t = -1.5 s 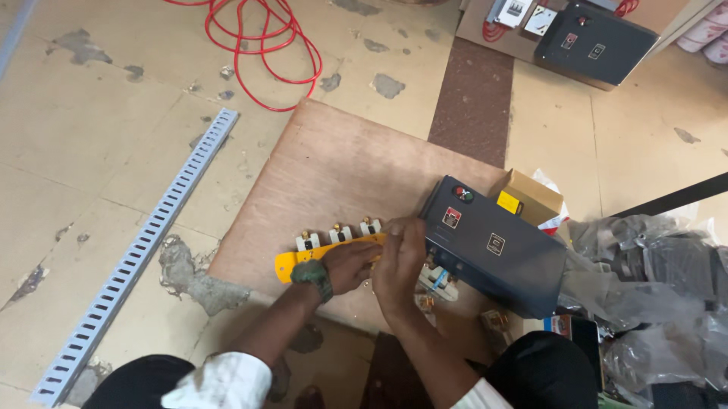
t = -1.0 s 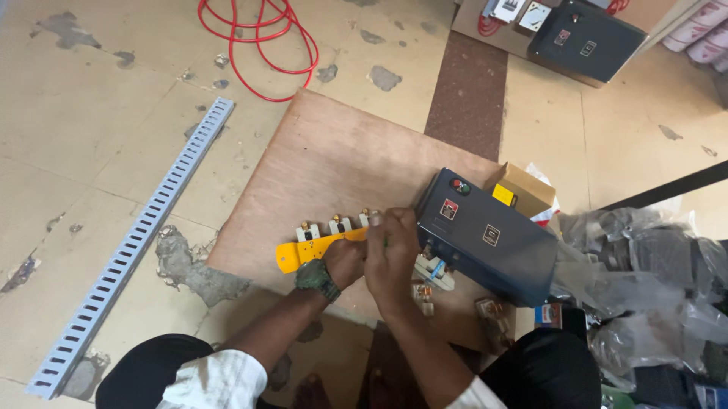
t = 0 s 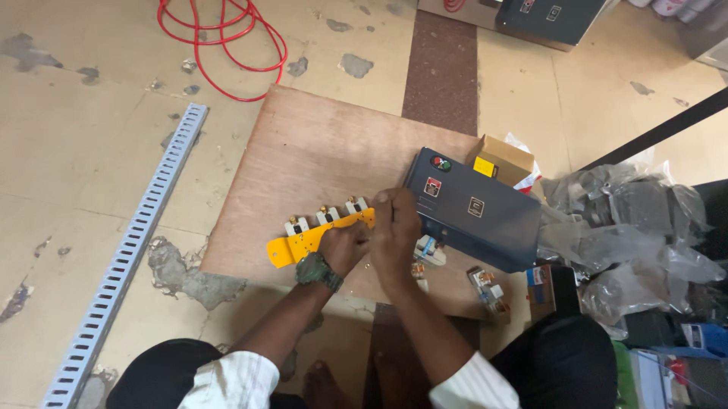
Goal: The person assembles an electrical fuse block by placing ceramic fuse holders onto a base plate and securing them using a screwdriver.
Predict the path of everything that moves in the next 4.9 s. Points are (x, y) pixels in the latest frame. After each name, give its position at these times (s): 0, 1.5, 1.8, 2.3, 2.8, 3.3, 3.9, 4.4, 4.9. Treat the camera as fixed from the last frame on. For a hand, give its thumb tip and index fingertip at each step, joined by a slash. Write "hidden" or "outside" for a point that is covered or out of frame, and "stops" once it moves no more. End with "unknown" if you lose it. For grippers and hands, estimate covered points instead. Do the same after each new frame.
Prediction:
green-handled screwdriver: hidden (379, 234) (367, 237) (367, 219) hidden hidden hidden hidden hidden
left hand: (372, 240)/(366, 235) (370, 251)/(380, 242) (379, 249)/(372, 237) (373, 244)/(379, 239) (366, 238)/(370, 232) (356, 241)/(357, 229) (361, 245)/(367, 238) (364, 248)/(362, 242) (368, 251)/(371, 242)
right hand: (387, 192)/(380, 209) (361, 217)/(364, 231) (355, 196)/(364, 211) (351, 235)/(356, 236) (370, 234)/(369, 231) (360, 242)/(358, 237) (366, 243)/(366, 232) (369, 239)/(371, 234) (372, 243)/(364, 240)

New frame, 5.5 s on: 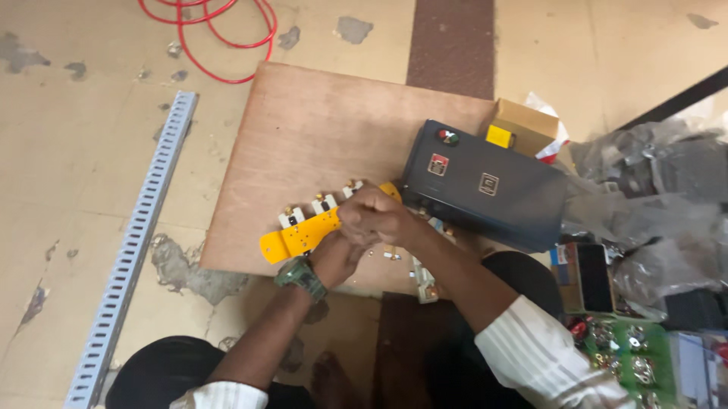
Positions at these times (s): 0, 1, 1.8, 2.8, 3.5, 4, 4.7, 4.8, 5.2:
green-handled screwdriver: hidden hidden (367, 212) (347, 210) (383, 194) (330, 230) (354, 223) (355, 224) (349, 226)
left hand: (368, 243)/(367, 238) (355, 234)/(352, 230) (357, 231)/(353, 214) (358, 235)/(350, 224) (351, 257)/(350, 247) (307, 259)/(321, 254) (330, 248)/(343, 236) (327, 248)/(341, 238) (297, 250)/(310, 251)
right hand: (340, 219)/(368, 231) (343, 188)/(346, 214) (344, 233)/(344, 223) (351, 229)/(347, 219) (379, 215)/(371, 205) (322, 248)/(319, 243) (347, 236)/(343, 230) (348, 237)/(348, 232) (339, 241)/(336, 238)

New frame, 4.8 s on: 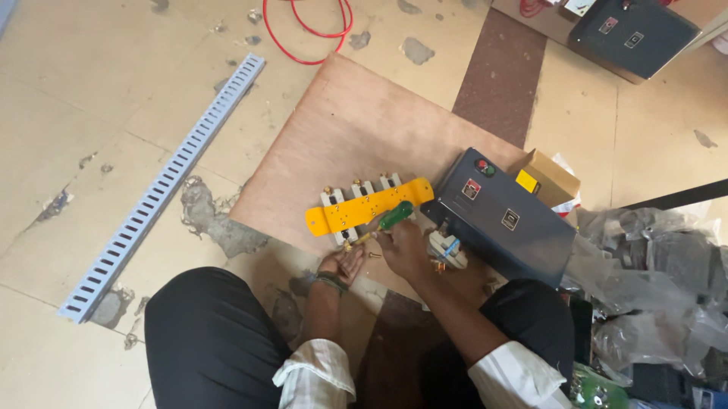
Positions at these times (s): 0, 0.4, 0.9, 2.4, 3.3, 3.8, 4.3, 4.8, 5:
yellow base plate with ceramic fuse holders: (369, 207) (369, 207) (369, 207) (369, 207) (363, 207) (358, 207) (383, 199) (375, 200) (374, 203)
green-handled screwdriver: (386, 223) (381, 223) (371, 223) (360, 222) hidden hidden hidden (359, 216) (360, 209)
left hand: (345, 239)/(360, 234) (317, 232)/(329, 237) (320, 226)/(331, 229) (319, 225)/(330, 224) (323, 208)/(313, 198) (352, 229)/(353, 214) (342, 220)/(341, 218) (354, 227)/(346, 219) (352, 222)/(352, 201)
right hand: (376, 233)/(376, 228) (368, 234)/(366, 230) (362, 236)/(359, 231) (358, 236)/(351, 231) (387, 192)/(378, 225) (376, 176)/(369, 200) (341, 186)/(344, 186) (352, 194)/(352, 200) (351, 219)/(347, 194)

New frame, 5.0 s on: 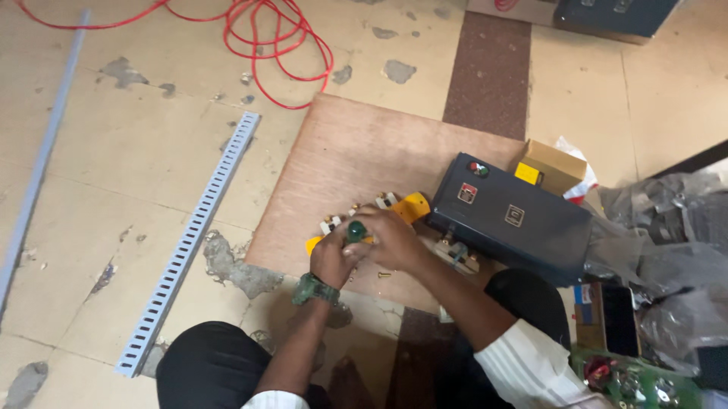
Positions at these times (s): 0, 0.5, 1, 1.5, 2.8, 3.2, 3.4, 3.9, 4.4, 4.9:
yellow base plate with ceramic fuse holders: (369, 226) (368, 226) (368, 226) (369, 227) (369, 228) (369, 227) (369, 228) (368, 228) (359, 235) (354, 240)
green-handled screwdriver: (355, 234) (359, 243) (353, 245) (356, 247) (352, 240) (350, 235) (352, 235) (356, 230) (478, 190) (462, 190)
left hand: (357, 246)/(353, 227) (361, 260)/(357, 235) (355, 262)/(349, 245) (360, 263)/(352, 251) (361, 262)/(362, 251) (357, 259)/(357, 249) (352, 258)/(346, 250) (353, 273)/(350, 264) (362, 273)/(349, 267) (389, 267)/(377, 258)
right hand: (348, 246)/(341, 223) (345, 261)/(344, 249) (345, 264)/(346, 252) (349, 267)/(348, 258) (351, 258)/(340, 250) (351, 251)/(338, 239) (348, 262)/(341, 248) (358, 249)/(349, 237) (443, 214)/(444, 203) (442, 206)/(447, 196)

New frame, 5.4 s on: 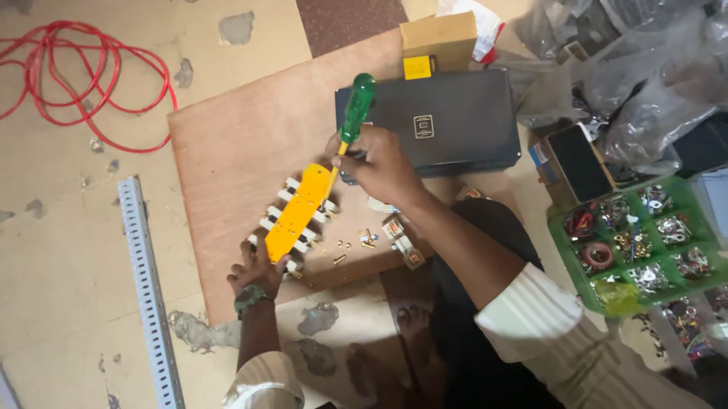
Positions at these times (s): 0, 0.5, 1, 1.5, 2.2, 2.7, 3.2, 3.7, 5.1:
yellow base plate with ceramic fuse holders: (296, 216) (246, 244) (271, 253) (279, 252) (282, 244) (283, 244) (281, 242) stops
green-handled screwdriver: (351, 125) (330, 131) (314, 166) (325, 206) (335, 217) (310, 231) (297, 251) (291, 252) (310, 219)
left hand: (289, 257)/(257, 230) (301, 242)/(286, 245) (303, 252)/(260, 229) (344, 239)/(299, 215) (340, 239)/(300, 212) (343, 233)/(297, 209) (344, 239)/(299, 209) (346, 235)/(300, 206) (338, 228)/(298, 207)
right hand: (336, 161)/(334, 152) (316, 161)/(315, 152) (309, 190)/(302, 166) (317, 221)/(312, 206) (333, 229)/(323, 228) (310, 205)/(309, 215) (281, 237)/(313, 240) (285, 208)/(309, 217) (301, 167)/(313, 192)

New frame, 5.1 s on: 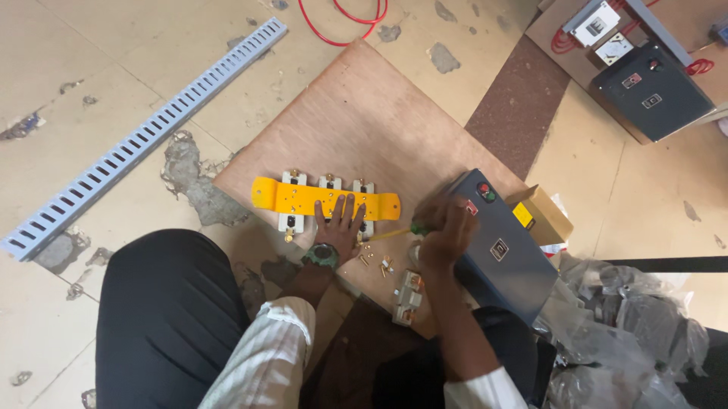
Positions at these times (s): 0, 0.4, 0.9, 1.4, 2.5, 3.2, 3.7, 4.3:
yellow base plate with ceramic fuse holders: (326, 202) (326, 202) (321, 203) (315, 205) (310, 201) (311, 197) (309, 198) (316, 200)
green-handled screwdriver: (412, 228) (412, 226) hidden hidden hidden hidden (385, 209) (388, 213)
left hand: (364, 240)/(366, 198) (359, 239)/(367, 197) (369, 245)/(381, 226) (375, 228)/(372, 221) (367, 222)/(370, 219) (369, 208)/(367, 198) (368, 220)/(375, 216) (371, 222)/(377, 217)
right hand: (457, 201)/(436, 218) (447, 209)/(428, 212) (407, 208)/(412, 228) (411, 176)/(396, 205) (390, 197)/(386, 200) (379, 183)/(376, 186) (396, 175)/(380, 193) (393, 183)/(388, 208)

